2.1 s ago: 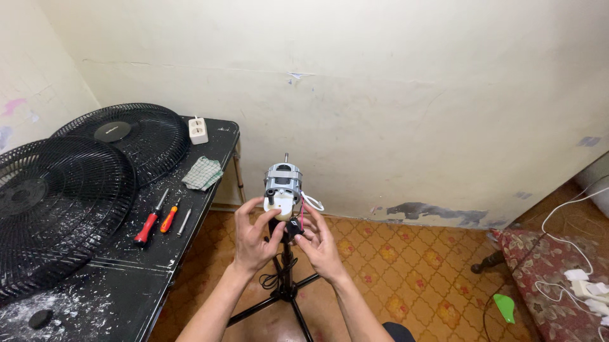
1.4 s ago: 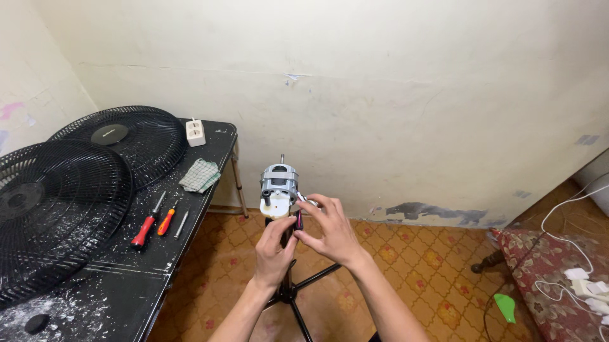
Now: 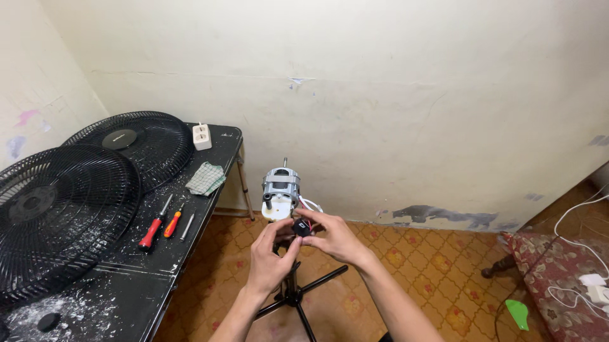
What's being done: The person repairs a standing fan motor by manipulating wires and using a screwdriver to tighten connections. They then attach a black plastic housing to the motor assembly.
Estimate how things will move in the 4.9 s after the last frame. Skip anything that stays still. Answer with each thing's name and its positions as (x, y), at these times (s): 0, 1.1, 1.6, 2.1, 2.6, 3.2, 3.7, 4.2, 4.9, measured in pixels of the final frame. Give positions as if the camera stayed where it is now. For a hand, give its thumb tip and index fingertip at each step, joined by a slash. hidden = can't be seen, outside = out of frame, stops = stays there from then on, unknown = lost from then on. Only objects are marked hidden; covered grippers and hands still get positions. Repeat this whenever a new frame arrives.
small black capacitor with red wires: (302, 228) (304, 216) (300, 215) (303, 214) (305, 213) (302, 214) (299, 217) (298, 223) (293, 223)
small silver screw: hidden hidden hidden hidden hidden (60, 339) (206, 270) (293, 239) (318, 249)
left hand: (299, 240)/(292, 219) (266, 239)/(262, 232) (129, 305)/(126, 298) outside/(60, 340) outside/(70, 340) outside (202, 278)/(204, 268) (292, 244)/(286, 226) (315, 253)/(308, 227)
right hand: (302, 241)/(297, 210) (301, 224)/(299, 209) (292, 223)/(292, 208) (294, 221)/(295, 207) (296, 220)/(297, 206) (294, 223)/(293, 208) (292, 228)/(293, 205) (297, 244)/(297, 214) (322, 252)/(321, 247)

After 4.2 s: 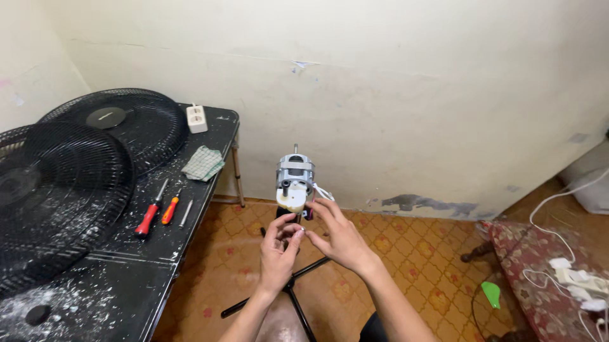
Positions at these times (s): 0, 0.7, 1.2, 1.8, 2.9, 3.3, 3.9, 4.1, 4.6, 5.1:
small black capacitor with red wires: (307, 213) (302, 213) (302, 213) (297, 219) (304, 217) (310, 213) (304, 211) (306, 206) (306, 199) (301, 198)
small silver screw: (302, 229) (329, 239) (366, 237) (360, 243) (333, 231) (314, 214) (306, 215) (310, 210) hidden hidden
left hand: (301, 234)/(294, 215) (325, 243)/(317, 217) (314, 236)/(300, 226) (310, 225)/(288, 218) (310, 224)/(301, 220) (312, 224)/(307, 216) (303, 225)/(301, 204) (303, 218)/(302, 200) (298, 208)/(295, 189) (298, 210)/(293, 192)
right hand: (308, 234)/(309, 204) (336, 243)/(334, 237) (369, 241)/(371, 238) (363, 246)/(366, 245) (336, 234)/(338, 231) (324, 214)/(326, 213) (317, 215)/(320, 213) (321, 211)/(323, 209) (315, 204)/(318, 203) (315, 205)/(306, 194)

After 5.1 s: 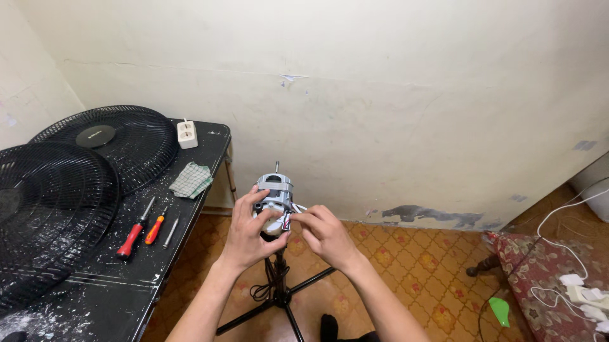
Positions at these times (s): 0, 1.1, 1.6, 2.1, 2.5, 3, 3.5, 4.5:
orange-red screwdriver with yellow collar: (155, 229) (155, 229) (155, 229) (172, 208) (224, 223) (253, 220) (269, 238) (268, 238)
left hand: (285, 233)/(279, 214) (208, 226)/(201, 217) (156, 240)/(141, 241) (176, 219)/(177, 212) (244, 228)/(243, 225) (276, 228)/(257, 222) (296, 229)/(267, 223) (294, 227)/(267, 226)
right hand: (303, 227)/(294, 216) (297, 229)/(282, 216) (299, 231)/(284, 218) (299, 230)/(285, 219) (300, 229)/(286, 219) (301, 229)/(287, 218) (299, 229)/(287, 218) (288, 218)/(283, 214)

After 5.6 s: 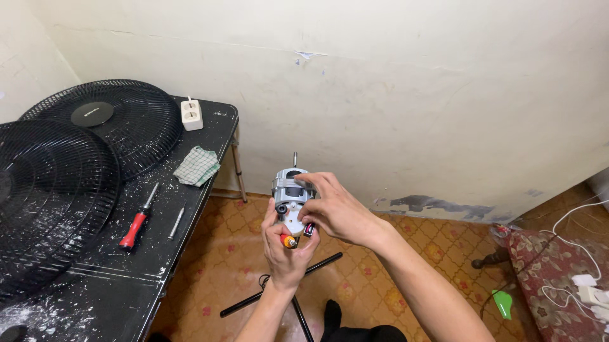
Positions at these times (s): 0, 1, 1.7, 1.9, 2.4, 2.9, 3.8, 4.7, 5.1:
right hand: (306, 223)/(302, 216) (307, 224)/(310, 216) (308, 222)/(305, 215) (309, 222)/(306, 215) (310, 220)/(305, 215) (309, 219)/(307, 213) (309, 219)/(312, 216) (315, 229)/(308, 220) (318, 225)/(301, 204)

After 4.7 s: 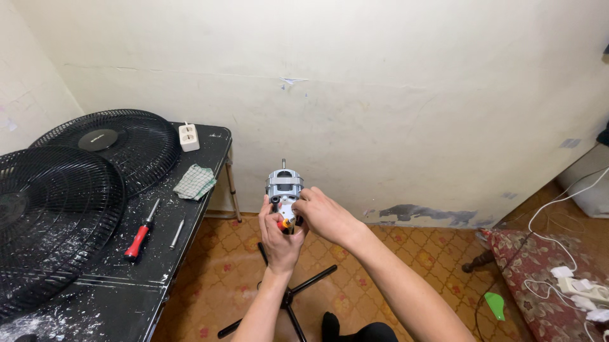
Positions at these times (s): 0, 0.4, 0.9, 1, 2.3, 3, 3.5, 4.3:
orange-red screwdriver with yellow collar: (285, 224) (284, 225) (287, 221) (285, 222) (344, 187) (318, 186) (299, 186) (296, 187)
left hand: (303, 219)/(282, 218) (305, 217)/(282, 217) (304, 220)/(280, 211) (305, 220)/(278, 211) (305, 218)/(289, 206) stops
right hand: (304, 219)/(297, 212) (306, 214)/(291, 196) (290, 230)/(280, 217) (289, 230)/(281, 217) (351, 181)/(344, 184) (317, 176)/(317, 179) (291, 193)/(298, 185) (289, 194)/(290, 172)

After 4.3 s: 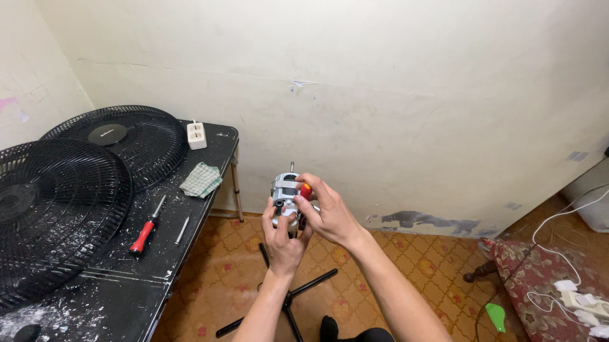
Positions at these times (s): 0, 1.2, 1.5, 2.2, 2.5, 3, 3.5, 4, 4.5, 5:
orange-red screwdriver with yellow collar: (304, 193) (306, 196) (306, 193) (299, 197) (295, 196) (298, 193) (295, 192) (290, 187) (287, 192) (287, 193)
left hand: (311, 220)/(292, 212) (308, 221)/(291, 217) (311, 224)/(289, 215) (295, 215)/(293, 209) (298, 220)/(294, 206) (297, 209)/(293, 194) (297, 207)/(301, 202) (292, 206)/(286, 163) (293, 202)/(287, 172) (293, 196)/(290, 172)
right hand: (297, 199)/(299, 177) (299, 194)/(303, 179) (296, 193)/(306, 176) (303, 194)/(291, 178) (295, 198)/(288, 183) (287, 203)/(295, 186) (293, 236)/(307, 221) (291, 232)/(302, 223) stops

